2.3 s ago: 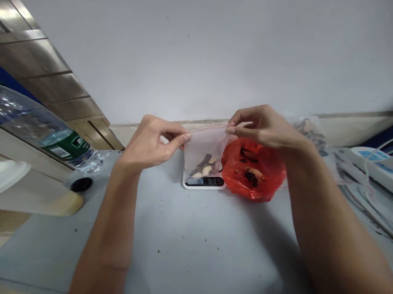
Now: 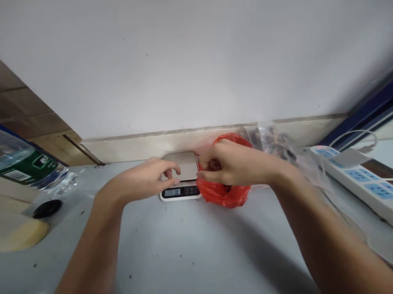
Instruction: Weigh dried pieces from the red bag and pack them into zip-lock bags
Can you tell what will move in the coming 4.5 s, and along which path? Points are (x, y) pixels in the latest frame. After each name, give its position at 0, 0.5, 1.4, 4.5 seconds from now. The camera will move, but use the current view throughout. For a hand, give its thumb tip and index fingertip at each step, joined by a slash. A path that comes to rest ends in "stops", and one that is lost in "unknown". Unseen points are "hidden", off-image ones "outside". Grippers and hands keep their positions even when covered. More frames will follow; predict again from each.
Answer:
left hand: (179, 178)/(177, 178) (173, 186)/(175, 179) (178, 189)/(181, 185) (206, 175)/(214, 180)
right hand: (207, 172)/(222, 175) (206, 173)/(215, 174) (213, 163)/(224, 168) (298, 124)/(302, 123)

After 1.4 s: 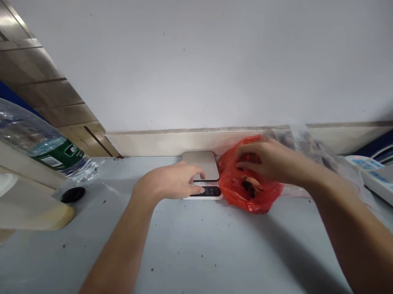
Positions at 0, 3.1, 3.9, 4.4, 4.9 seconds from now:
clear zip-lock bag: (319, 158) (319, 158) (333, 164) (258, 148) (221, 153)
left hand: (202, 188)/(201, 183) (236, 176)/(241, 182) (274, 199)/(270, 203) (240, 136)/(229, 123) (213, 133)/(194, 139)
right hand: (239, 165)/(254, 170) (348, 129)/(353, 127) (326, 154)/(358, 156) (266, 136)/(271, 126) (240, 151)/(261, 156)

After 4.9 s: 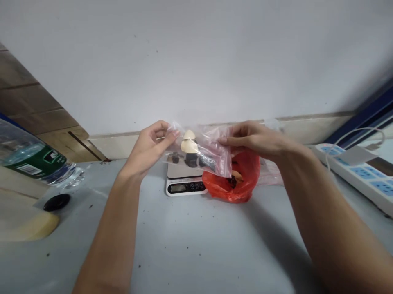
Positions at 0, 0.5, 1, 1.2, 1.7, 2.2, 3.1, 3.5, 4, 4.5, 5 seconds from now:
clear zip-lock bag: (198, 149) (196, 151) (197, 149) (196, 149) (196, 151) (198, 150) (214, 128) (232, 141) (261, 127) (214, 127) (147, 164)
left hand: (188, 131)/(173, 138) (204, 153)/(198, 153) (201, 158)/(205, 167) (202, 156)/(205, 164) (202, 160)/(207, 166) (195, 156)/(196, 159) (187, 129)/(181, 119) (216, 131)/(213, 125) (251, 115)/(256, 111) (193, 127)/(185, 122) (136, 159)/(135, 162)
right hand: (210, 146)/(234, 150) (208, 157)/(224, 158) (199, 154)/(215, 157) (206, 152)/(209, 157) (209, 155)/(211, 163) (215, 149)/(225, 152) (215, 146)/(212, 107) unknown

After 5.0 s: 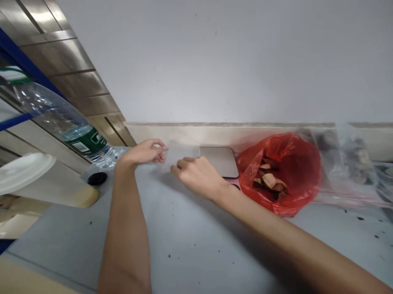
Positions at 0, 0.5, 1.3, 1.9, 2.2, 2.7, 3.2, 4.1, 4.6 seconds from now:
clear zip-lock bag: (178, 155) (173, 174) hidden hidden hidden hidden hidden hidden hidden
clear zip-lock bag: (350, 159) (350, 159) (350, 159) outside (351, 141) (251, 137) (242, 139) (241, 155) (240, 156)
left hand: (169, 149)/(167, 152) (178, 166)/(182, 164) (260, 161)/(261, 163) (281, 159)/(289, 154) (291, 121)/(293, 110) (236, 119)/(219, 121) (220, 124)/(214, 121) (259, 154)/(254, 167) (246, 157)/(247, 166)
right hand: (185, 170)/(178, 176) (175, 196)/(168, 195) (350, 134)/(374, 128) (392, 122)/outside (349, 137)/(344, 123) (291, 128)/(295, 143) (269, 148)/(284, 152) (261, 151)/(269, 158) (256, 154)/(270, 160)

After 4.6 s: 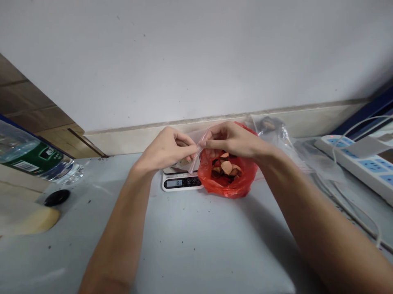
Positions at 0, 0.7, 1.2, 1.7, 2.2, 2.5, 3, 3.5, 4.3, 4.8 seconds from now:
clear zip-lock bag: (192, 152) (206, 132) (225, 128) (238, 133) (241, 110) (223, 100) (216, 138) (141, 141) (135, 178) (142, 175)
left hand: (193, 152)/(193, 160) (191, 117)/(192, 117) (197, 117)/(189, 106) (224, 118)/(226, 120) (218, 140)/(216, 137) (223, 136)/(212, 128) (186, 119)/(180, 117) (134, 140)/(139, 141) (140, 171)/(133, 163) (155, 166)/(156, 156)
right hand: (196, 148)/(211, 151) (210, 146)/(197, 118) (247, 147)/(241, 145) unknown

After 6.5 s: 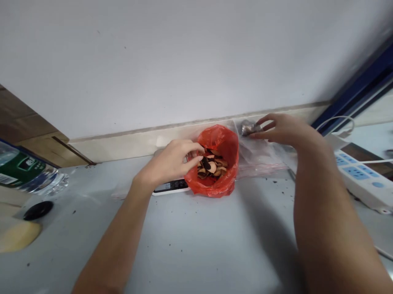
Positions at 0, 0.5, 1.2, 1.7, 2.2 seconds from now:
clear zip-lock bag: (257, 143) (258, 111) (177, 136) (177, 152) (176, 154)
left hand: (198, 156)/(203, 161) (190, 131)/(191, 118) (155, 116)/(144, 122) (182, 142)/(176, 146) (187, 153)/(187, 161)
right hand: (250, 136)/(256, 130) (242, 113)/(261, 101) (191, 122)/(197, 139) (185, 153)/(198, 153) (175, 152)/(195, 152)

